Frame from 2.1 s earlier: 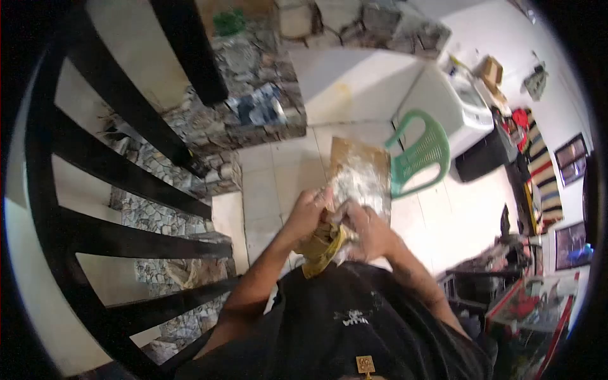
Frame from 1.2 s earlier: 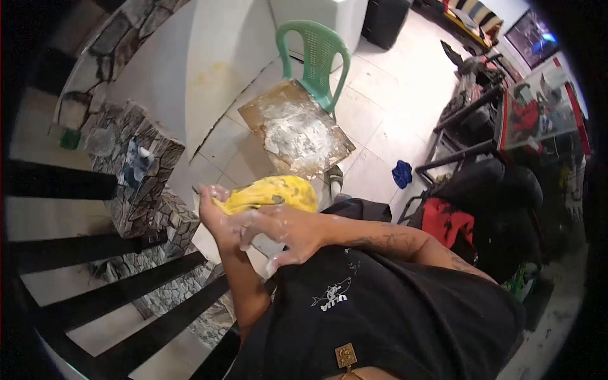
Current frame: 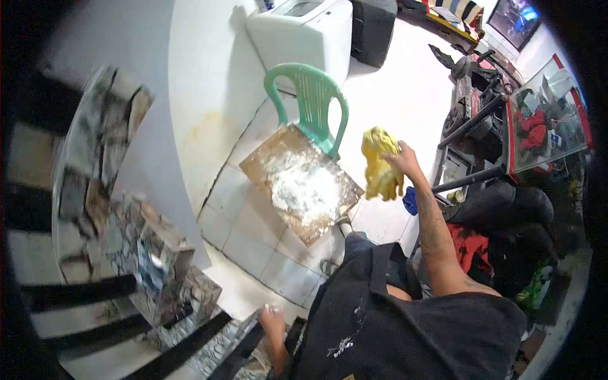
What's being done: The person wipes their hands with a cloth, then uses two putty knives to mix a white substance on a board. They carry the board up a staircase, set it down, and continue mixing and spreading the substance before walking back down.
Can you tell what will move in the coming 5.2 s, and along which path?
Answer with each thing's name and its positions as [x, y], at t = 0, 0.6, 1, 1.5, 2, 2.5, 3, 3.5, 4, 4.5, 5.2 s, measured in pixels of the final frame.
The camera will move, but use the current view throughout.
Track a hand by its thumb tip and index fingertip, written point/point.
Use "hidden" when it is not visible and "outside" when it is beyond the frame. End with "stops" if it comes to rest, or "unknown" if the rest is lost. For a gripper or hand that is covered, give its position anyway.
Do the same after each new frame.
yellow cloth: [381, 163] [312, 83] [314, 90] stops
blue steel putty knife: [150, 264] [150, 264] [150, 264] [150, 264] [150, 264] [153, 255] [147, 300] [251, 349] [259, 330] [271, 327] [266, 309]
blue steel putty knife: hidden hidden hidden hidden hidden hidden [142, 280] [142, 280] [142, 280] [148, 284] [150, 318]
left hand: [280, 306]/[279, 308] [284, 301]/[277, 302] [235, 261]/[231, 250] [163, 301]/[144, 300] [165, 291]/[156, 291] [152, 269]/[140, 270] [144, 319]/[142, 310] [249, 362]/[247, 359] [254, 344]/[252, 342] [266, 343]/[264, 341] [258, 325]/[258, 320]
right hand: [385, 155]/[393, 147] [320, 78]/[322, 65] [358, 171]/[355, 167] [401, 247]/[400, 243] [343, 219]/[338, 211] [339, 265]/[330, 255] [281, 289]/[265, 278] [170, 306]/[136, 286] [161, 283]/[144, 267] [152, 260]/[143, 243] [165, 289]/[151, 288]

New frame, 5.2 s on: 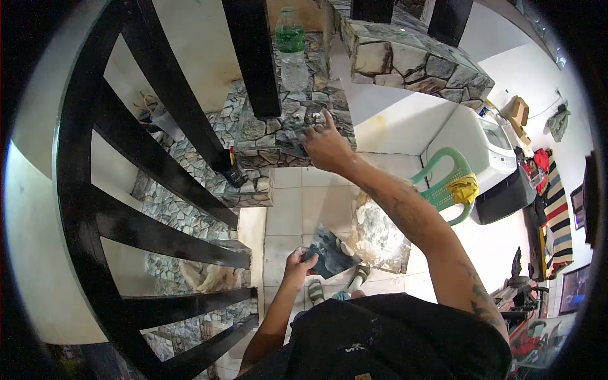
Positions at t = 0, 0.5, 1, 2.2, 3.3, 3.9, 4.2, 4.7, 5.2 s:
blue steel putty knife: [330, 254] [314, 230] [295, 135] hidden hidden hidden hidden hidden hidden
blue steel putty knife: [299, 142] [410, 228] [444, 274] [427, 265] [390, 240] [401, 221] [404, 205] stops
left hand: [316, 255]/[315, 252] [295, 223]/[301, 219] [280, 133]/[274, 132] [347, 270]/[346, 259] [353, 255]/[345, 244] [358, 254]/[347, 242] [352, 258]/[343, 247] [357, 254]/[347, 248] [356, 253]/[347, 244]
right hand: [315, 150]/[304, 135] [419, 225]/[414, 218] [452, 277]/[449, 268] [428, 266]/[427, 266] [392, 242]/[390, 246] [400, 219]/[400, 223] [403, 210]/[401, 209] stops

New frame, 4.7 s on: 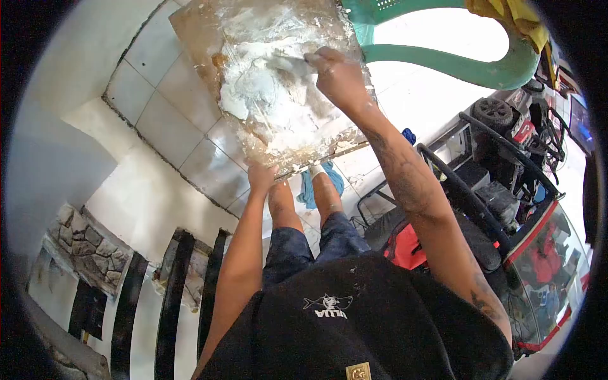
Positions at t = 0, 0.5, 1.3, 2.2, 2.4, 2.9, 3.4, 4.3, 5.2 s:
blue steel putty knife: hidden hidden hidden hidden hidden hidden outside [306, 90] [304, 89]
blue steel putty knife: [296, 65] [296, 62] [304, 60] [298, 67] [312, 76] [310, 105] [311, 115] [328, 94] [322, 84]
left hand: [278, 165]/[257, 160] [275, 164]/[253, 155] [266, 159]/[262, 156] [260, 172]/[249, 165] [251, 186]/[241, 179] [216, 379]/outside outside [304, 114]/[293, 120] [302, 112]/[296, 110]
right hand: [324, 66]/[309, 56] [317, 68]/[312, 59] [325, 72]/[314, 65] [321, 73]/[315, 68] [328, 78]/[327, 74] [321, 89]/[322, 89] [328, 104]/[331, 108] [334, 102]/[345, 93] [327, 88]/[336, 82]

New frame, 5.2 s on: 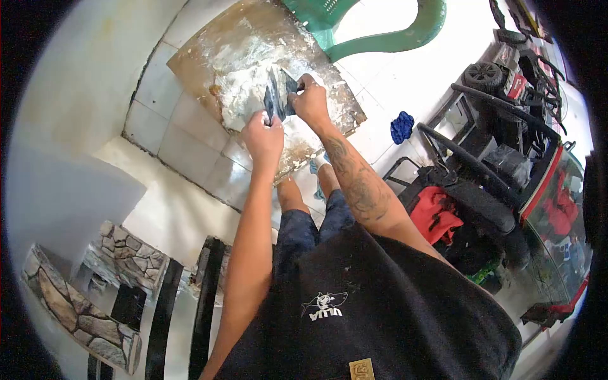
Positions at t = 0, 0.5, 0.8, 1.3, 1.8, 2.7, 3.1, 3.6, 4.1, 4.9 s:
blue steel putty knife: [272, 101] [269, 95] [257, 101] [260, 118] [269, 120] [268, 117] [267, 111] [258, 104] [268, 121] [276, 125]
blue steel putty knife: [290, 92] [282, 94] [303, 92] [278, 113] [289, 116] [265, 99] [270, 97] [304, 79] [286, 113] [287, 90]
left hand: [274, 117]/[270, 117] [266, 106]/[261, 101] [258, 114]/[255, 115] [264, 121]/[266, 117] [282, 136]/[273, 126] [271, 122]/[270, 121] [273, 122]/[270, 120] [255, 127]/[255, 120] [283, 139]/[280, 142] [270, 142]/[270, 140]
right hand: [294, 94]/[300, 88] [288, 96]/[292, 89] [310, 97]/[318, 84] [301, 132]/[295, 121] [305, 110]/[298, 99] [288, 120]/[281, 107] [291, 114]/[288, 102] [315, 81]/[319, 74] [303, 114]/[287, 109] [305, 87]/[305, 85]

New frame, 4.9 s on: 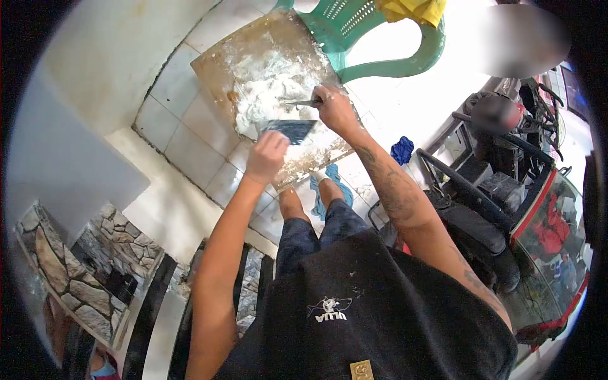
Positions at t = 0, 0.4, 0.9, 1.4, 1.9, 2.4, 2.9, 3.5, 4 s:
blue steel putty knife: [290, 131] [278, 115] [262, 99] [286, 112] [306, 105] [289, 108] [286, 114] [280, 122] [282, 128]
blue steel putty knife: [302, 103] [308, 102] [311, 101] [317, 98] [318, 104] [321, 110] [307, 117] [306, 111] [304, 106]
left hand: [282, 146]/[283, 144] [272, 123]/[264, 115] [260, 110]/[251, 103] [282, 127]/[272, 112] [301, 136]/[301, 120] [284, 121]/[281, 114] [289, 127]/[273, 121] [278, 134]/[263, 132] [282, 139]/[269, 133]
right hand: [318, 102]/[318, 100] [317, 118]/[314, 120] [327, 101]/[330, 100] [325, 97]/[331, 99] [322, 109]/[323, 105] [332, 118]/[335, 105] [317, 126]/[310, 117] [315, 121]/[307, 112] [315, 115]/[309, 108]

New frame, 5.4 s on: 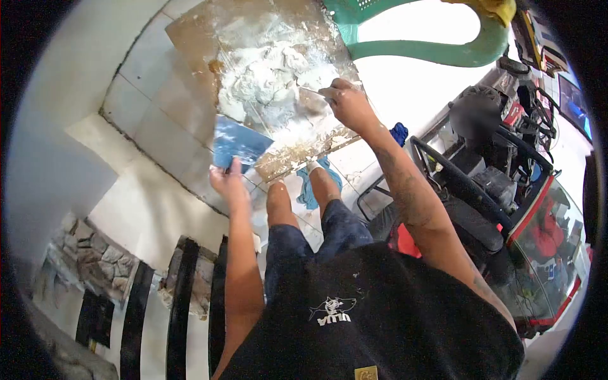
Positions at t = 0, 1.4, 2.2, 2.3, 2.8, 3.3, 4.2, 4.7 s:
blue steel putty knife: [238, 144] [263, 151] stops
blue steel putty knife: [313, 93] [306, 72] [293, 76] [290, 59] [289, 60] [290, 81] [280, 60] [285, 79]
left hand: [237, 155]/[231, 155] [255, 156]/[255, 153] [254, 156]/[255, 156] [253, 154]/[254, 154] [255, 155]/[255, 154] [254, 154]/[254, 154] stops
right hand: [331, 100]/[325, 94] [298, 81]/[295, 78] [307, 74]/[298, 73] [306, 60]/[294, 58] [292, 68]/[284, 68] [310, 83]/[297, 80] [301, 60]/[288, 59] [308, 74]/[294, 71]

